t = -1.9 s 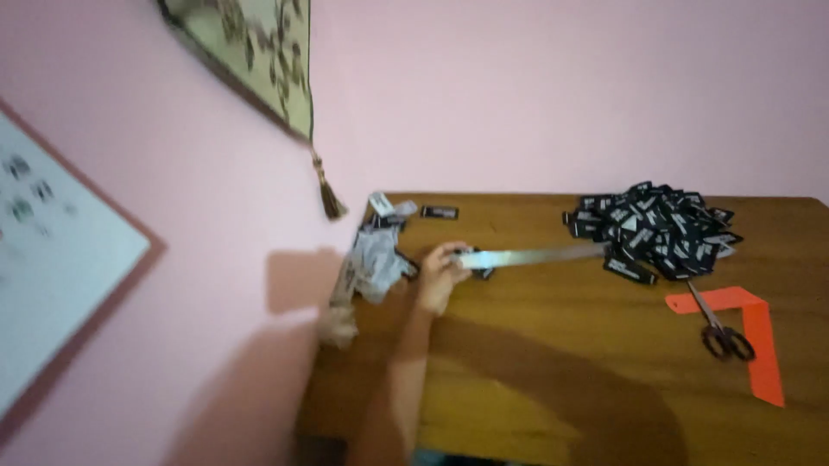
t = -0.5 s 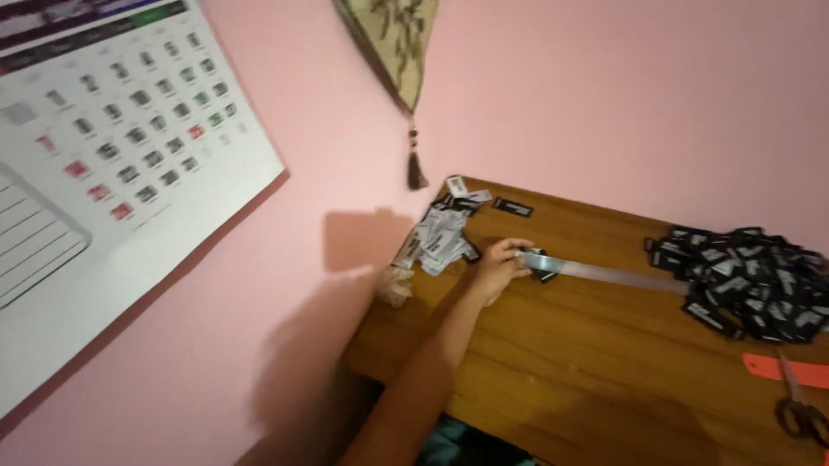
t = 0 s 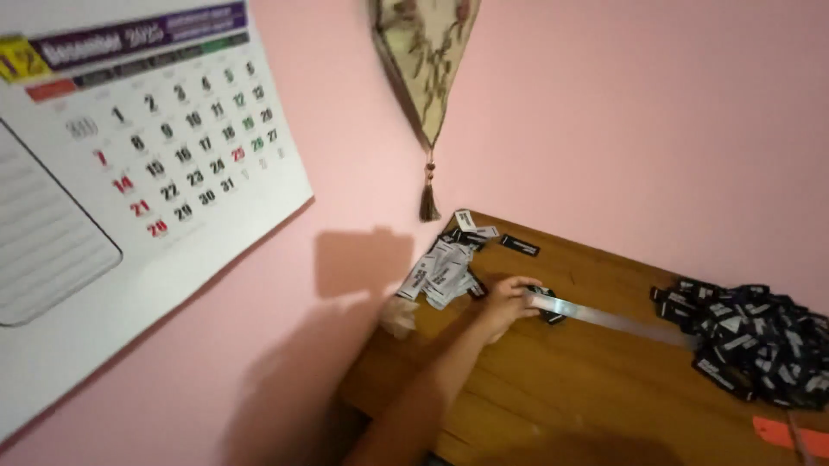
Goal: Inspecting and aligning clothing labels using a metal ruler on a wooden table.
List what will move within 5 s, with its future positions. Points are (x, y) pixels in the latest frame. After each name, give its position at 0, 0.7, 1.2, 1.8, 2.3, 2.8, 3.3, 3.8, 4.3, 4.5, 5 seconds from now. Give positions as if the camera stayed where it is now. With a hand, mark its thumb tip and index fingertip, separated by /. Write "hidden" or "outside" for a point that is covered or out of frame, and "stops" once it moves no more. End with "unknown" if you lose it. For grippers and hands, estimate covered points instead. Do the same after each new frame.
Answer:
metal ruler: (614, 322) (584, 288) (586, 294) (564, 269) (567, 275) (582, 289) (607, 300) stops
black clothing label: (547, 306) (527, 282) (524, 283) (495, 256) (498, 255) (512, 264) (520, 278) stops
left hand: (525, 295)/(532, 278) (512, 273)/(518, 262) (513, 271)/(509, 272) (485, 253)/(481, 264) (489, 250)/(482, 264) (505, 254)/(505, 261) (521, 271)/(523, 271) stops

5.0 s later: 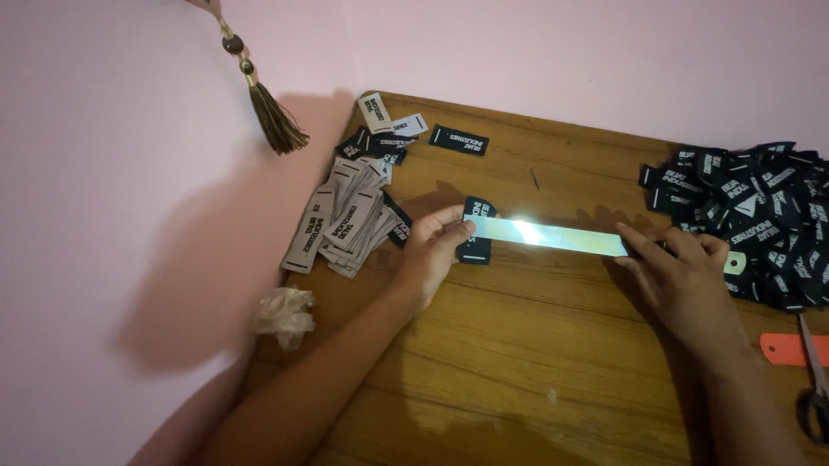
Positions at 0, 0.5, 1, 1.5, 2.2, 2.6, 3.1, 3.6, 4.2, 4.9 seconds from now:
black clothing label: (477, 230) (460, 223) (476, 220) (491, 226) (495, 236) (496, 245) stops
left hand: (474, 224)/(484, 214) (460, 206)/(466, 203) (478, 226)/(471, 214) (482, 252)/(493, 211) (492, 242)/(503, 226) (496, 244)/(513, 225) stops

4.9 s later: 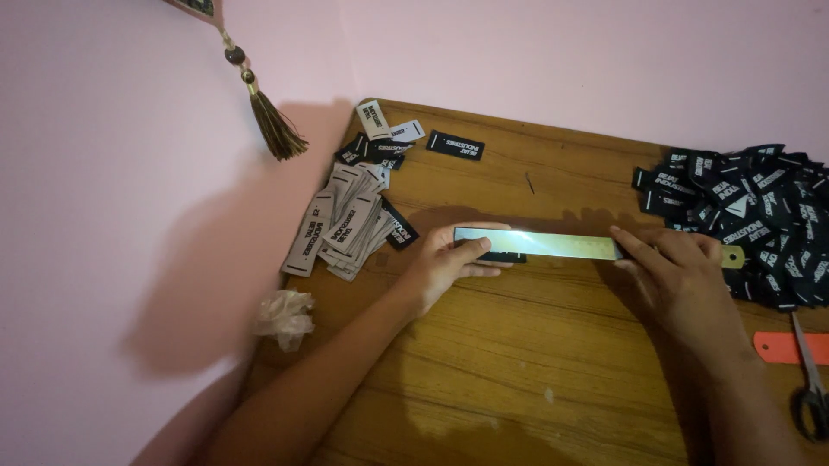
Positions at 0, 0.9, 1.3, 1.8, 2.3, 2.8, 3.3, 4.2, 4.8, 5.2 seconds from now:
metal ruler: (597, 247) (596, 229) (574, 235) (565, 247) (591, 248) (599, 248) (604, 248) stops
black clothing label: (490, 249) (462, 220) (437, 205) (448, 221) (463, 239) (469, 253) (475, 261) stops
left hand: (490, 241)/(508, 229) (466, 223)/(466, 212) (441, 209)/(425, 214) (450, 212)/(443, 199) (473, 225)/(466, 212) (482, 240)/(482, 215) (486, 246)/(494, 222) stops
right hand: (621, 272)/(614, 231) (636, 257)/(637, 222) (614, 269)/(618, 236) (595, 277)/(597, 242) (610, 267)/(607, 238) (622, 272)/(616, 234) (625, 268)/(620, 235) (624, 266)/(621, 234) (636, 273)/(621, 238) (624, 272)/(619, 237)

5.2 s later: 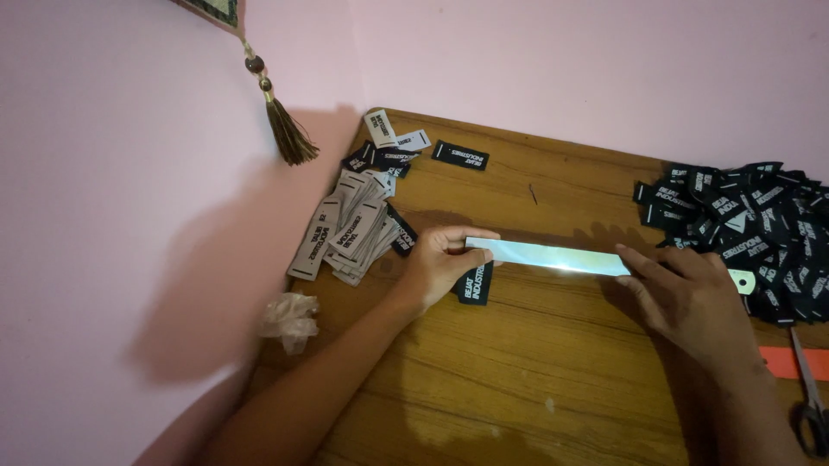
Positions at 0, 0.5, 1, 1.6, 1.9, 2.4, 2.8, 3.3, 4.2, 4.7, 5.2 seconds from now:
metal ruler: (607, 263) (604, 263) (602, 263) (601, 262) (600, 262) (599, 262) (599, 263) (598, 262) (613, 234) (605, 261) (609, 262)
black clothing label: (475, 273) (474, 272) (474, 273) (473, 274) (474, 273) (471, 272) (470, 271) (471, 269) (461, 235) (482, 243) (479, 264)
left hand: (493, 257)/(499, 237) (491, 252)/(497, 236) (488, 254)/(494, 235) (488, 254)/(494, 236) (487, 253)/(493, 236) (487, 252)/(495, 236) (487, 251)/(494, 236) (487, 252)/(493, 236) (453, 221)/(442, 223) (462, 218)/(474, 221) (466, 214)/(459, 234)
right hand: (625, 284)/(620, 250) (623, 284)/(618, 249) (625, 284)/(617, 248) (630, 283)/(618, 249) (626, 287)/(618, 250) (631, 290)/(620, 250) (630, 292)/(621, 255) (629, 287)/(620, 250) (649, 266)/(650, 232) (632, 281)/(625, 249) (623, 282)/(621, 253)

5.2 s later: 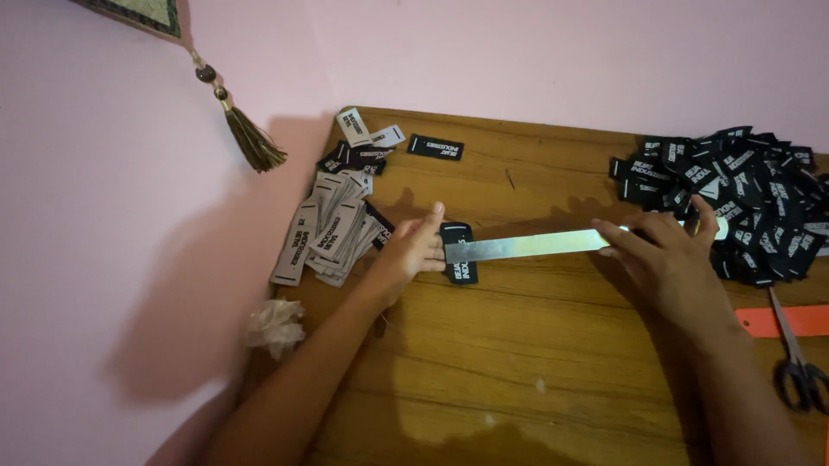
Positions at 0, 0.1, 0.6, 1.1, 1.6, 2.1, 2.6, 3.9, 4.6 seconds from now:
metal ruler: (586, 239) (585, 240) (585, 240) (583, 240) (529, 273) (514, 276) stops
black clothing label: (459, 254) (458, 254) (459, 255) (455, 241) (411, 204) (507, 280) hidden hidden hidden
bunch of grey clothing labels: (326, 232) (326, 232) (326, 232) (326, 232) (326, 232) (326, 232) (326, 232) (329, 231) (365, 222)
left hand: (439, 205)/(438, 226) (440, 205)/(439, 225) (441, 206)/(442, 227) (457, 237)/(459, 222) (407, 198)/(407, 189) (493, 277)/(503, 258) (484, 277)/(491, 263) (404, 214)/(362, 174) (430, 226)/(422, 190)
right hand: (603, 259)/(597, 229) (603, 258)/(597, 229) (605, 256)/(597, 227) (600, 262)/(596, 229) (551, 294)/(543, 261) (521, 324)/(507, 284) (701, 208)/(763, 163) (552, 278)/(537, 244) (557, 284)/(539, 252)

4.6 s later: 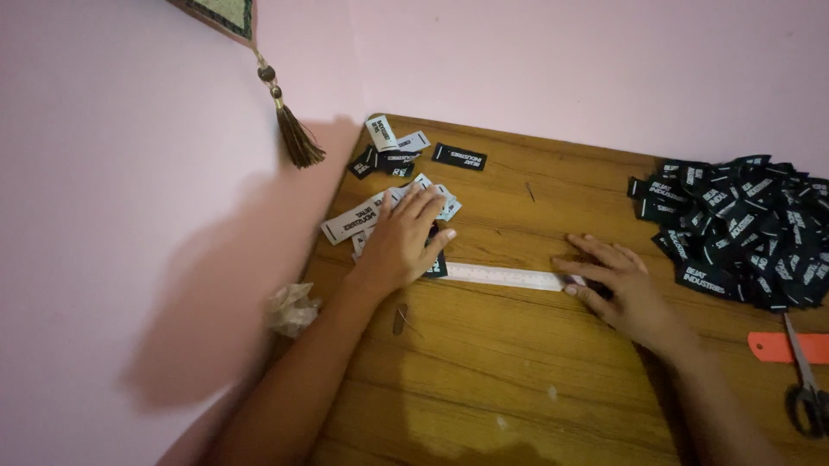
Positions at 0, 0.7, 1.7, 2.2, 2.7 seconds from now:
metal ruler: (528, 280) (538, 295) (532, 303) (565, 449) (551, 449)
bunch of grey clothing labels: (389, 223) (364, 220) stops
left hand: (453, 230)/(446, 196) (438, 217)/(426, 185) (461, 236)/(465, 234) (468, 228)/(454, 225) (475, 241)/(484, 222)
right hand: (572, 294)/(555, 262) (508, 276)/(496, 231) (484, 277)/(500, 225) outside/(521, 459) (562, 447)/(527, 402)

